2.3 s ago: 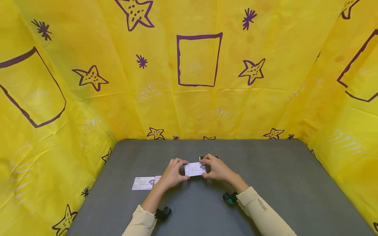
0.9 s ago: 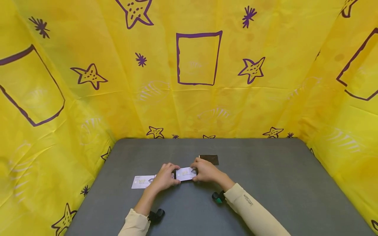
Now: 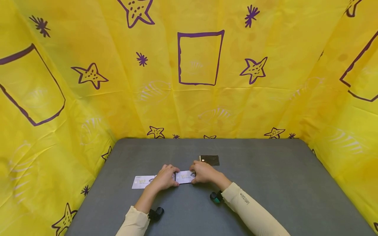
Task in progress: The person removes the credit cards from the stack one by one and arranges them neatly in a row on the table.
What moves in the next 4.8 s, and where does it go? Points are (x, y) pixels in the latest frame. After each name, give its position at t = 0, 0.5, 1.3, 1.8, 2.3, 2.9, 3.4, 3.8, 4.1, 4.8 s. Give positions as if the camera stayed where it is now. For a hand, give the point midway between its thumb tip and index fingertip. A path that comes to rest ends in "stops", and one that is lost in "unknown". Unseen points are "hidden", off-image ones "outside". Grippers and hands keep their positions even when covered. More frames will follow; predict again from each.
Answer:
left hand: (176, 181) (176, 182) (176, 182) (176, 182) (181, 174) (193, 165) (200, 162) (203, 162) stops
right hand: (189, 180) (188, 181) (188, 181) (188, 181) (194, 170) (204, 162) (209, 161) stops

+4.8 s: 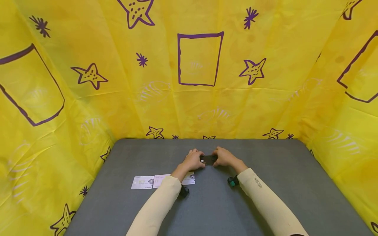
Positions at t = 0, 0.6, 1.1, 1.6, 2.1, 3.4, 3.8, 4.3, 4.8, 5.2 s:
black credit card with silver chip: (209, 160) (209, 159) (208, 158) (206, 156) (205, 157) (204, 159) (204, 161) (204, 165) (205, 168) (205, 170)
left hand: (203, 162) (203, 162) (201, 160) (199, 158) (198, 158) (197, 160) (197, 163) (197, 167) (197, 171) (197, 173)
right hand: (211, 162) (211, 162) (210, 160) (207, 158) (207, 158) (206, 160) (207, 163) (208, 166) (208, 170) (207, 172)

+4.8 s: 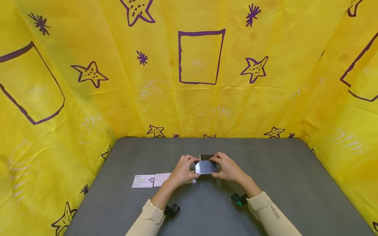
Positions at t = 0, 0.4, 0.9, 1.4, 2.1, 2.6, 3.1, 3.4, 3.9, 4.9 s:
black credit card with silver chip: (206, 167) (206, 170) (206, 171) (206, 172) (205, 173) (205, 174) stops
left hand: (198, 170) (198, 172) (198, 173) (198, 174) (198, 176) stops
right hand: (209, 169) (208, 171) (208, 172) (208, 174) (208, 176) (208, 177) stops

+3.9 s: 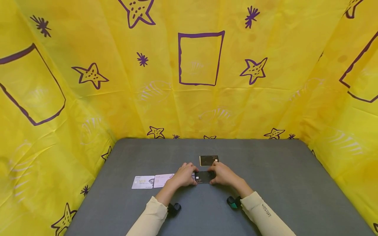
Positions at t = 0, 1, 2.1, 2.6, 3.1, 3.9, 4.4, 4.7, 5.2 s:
left hand: (196, 180) (196, 180) (201, 165) (204, 162) stops
right hand: (207, 179) (207, 180) (213, 164) stops

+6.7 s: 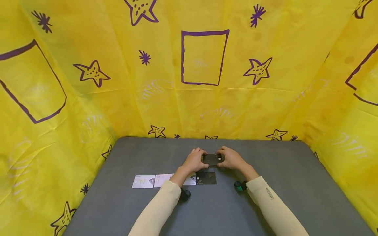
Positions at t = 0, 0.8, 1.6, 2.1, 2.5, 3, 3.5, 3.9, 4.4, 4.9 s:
dark brown-black credit card: (213, 159) (217, 163) (224, 168) (226, 172) (227, 176) stops
left hand: (207, 161) (211, 164) (216, 170) (219, 174) (219, 178) (219, 180) (218, 180) (219, 180) (218, 179) (213, 170)
right hand: (215, 161) (220, 164) (227, 170) (231, 174) (231, 178) (231, 180) (231, 181) (230, 181) (230, 178) (229, 171)

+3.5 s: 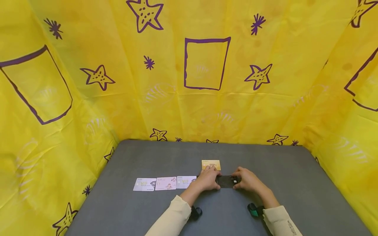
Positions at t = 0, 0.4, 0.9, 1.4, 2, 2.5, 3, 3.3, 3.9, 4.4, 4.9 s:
left hand: (219, 184) (220, 184) (219, 183) (214, 174) (207, 167) (205, 167) (205, 167) (205, 166) (205, 167) (206, 168) (212, 168)
right hand: (231, 184) (231, 185) (231, 182) (230, 175) (223, 170) (215, 167) (212, 167) (212, 167) (212, 167) (213, 169) (220, 168)

